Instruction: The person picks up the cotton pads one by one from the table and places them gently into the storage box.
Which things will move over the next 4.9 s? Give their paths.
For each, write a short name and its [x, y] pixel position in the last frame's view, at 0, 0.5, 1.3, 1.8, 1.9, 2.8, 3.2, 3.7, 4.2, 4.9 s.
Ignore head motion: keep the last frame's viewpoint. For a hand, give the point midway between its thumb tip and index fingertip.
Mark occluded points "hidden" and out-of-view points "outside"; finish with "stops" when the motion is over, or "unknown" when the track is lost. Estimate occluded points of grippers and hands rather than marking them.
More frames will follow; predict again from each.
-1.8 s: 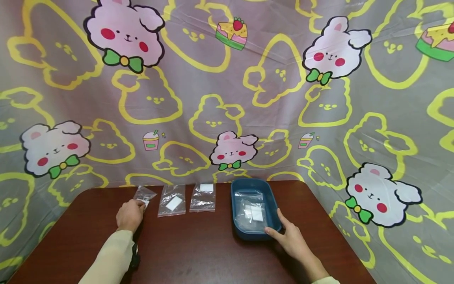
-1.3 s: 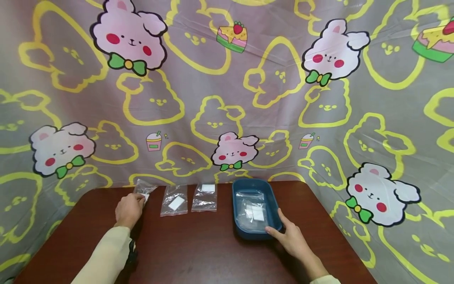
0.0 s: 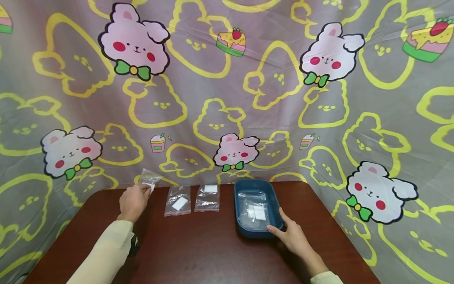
cotton pad in clear plastic bag: [148, 181] [172, 181] [226, 184] [252, 185] [254, 185] [257, 202] [255, 203] stops
left hand: [149, 189] [173, 189] [226, 191] [253, 192] [255, 192] [257, 195] [252, 196] [230, 199] [197, 201] [177, 200]

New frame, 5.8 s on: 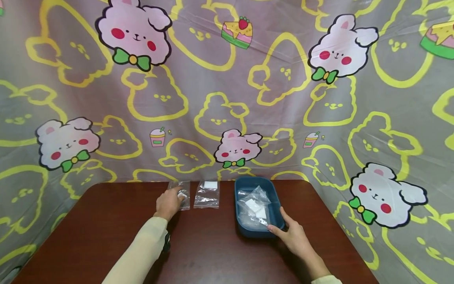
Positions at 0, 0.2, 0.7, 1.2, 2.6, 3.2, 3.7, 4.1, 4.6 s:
cotton pad in clear plastic bag: [182, 195] [182, 195] [182, 194] [183, 194] [181, 193] [182, 193] [181, 192] [182, 185] [182, 181]
left hand: [182, 193] [183, 192] [184, 191] [183, 194] [183, 198] [183, 200] [183, 195] [183, 186] [183, 182]

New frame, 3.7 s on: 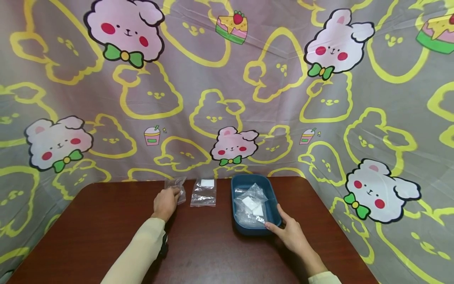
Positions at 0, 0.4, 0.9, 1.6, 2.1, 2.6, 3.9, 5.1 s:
cotton pad in clear plastic bag: [177, 191] [178, 184] [178, 179] [191, 178] [209, 179] [227, 182] [256, 191] [249, 200]
left hand: [179, 194] [179, 185] [179, 181] [195, 184] [212, 184] [230, 187] [255, 194] [239, 189]

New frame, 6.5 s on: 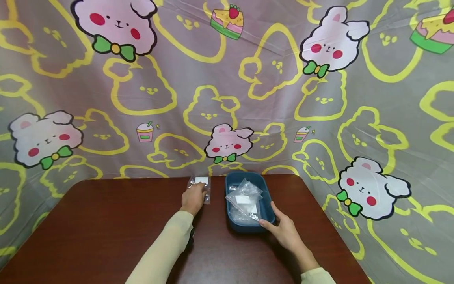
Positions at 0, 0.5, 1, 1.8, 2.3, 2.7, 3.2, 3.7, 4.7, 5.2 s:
cotton pad in clear plastic bag: [202, 189] [201, 188] [200, 188] [201, 191] [201, 192] [200, 192] [199, 185] [199, 181] [222, 183] [240, 182]
left hand: [205, 190] [206, 195] [204, 197] [203, 196] [202, 196] [201, 196] [201, 185] [201, 181] [222, 182] [238, 183]

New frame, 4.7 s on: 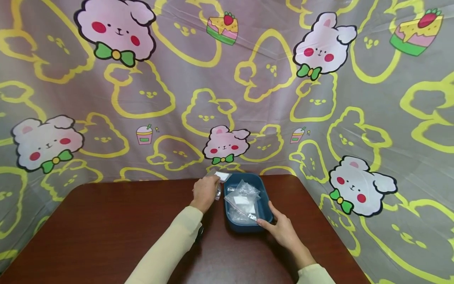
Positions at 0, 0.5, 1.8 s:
cotton pad in clear plastic bag: [219, 181] [235, 180] [239, 189]
left hand: [219, 182] [235, 183] [235, 182]

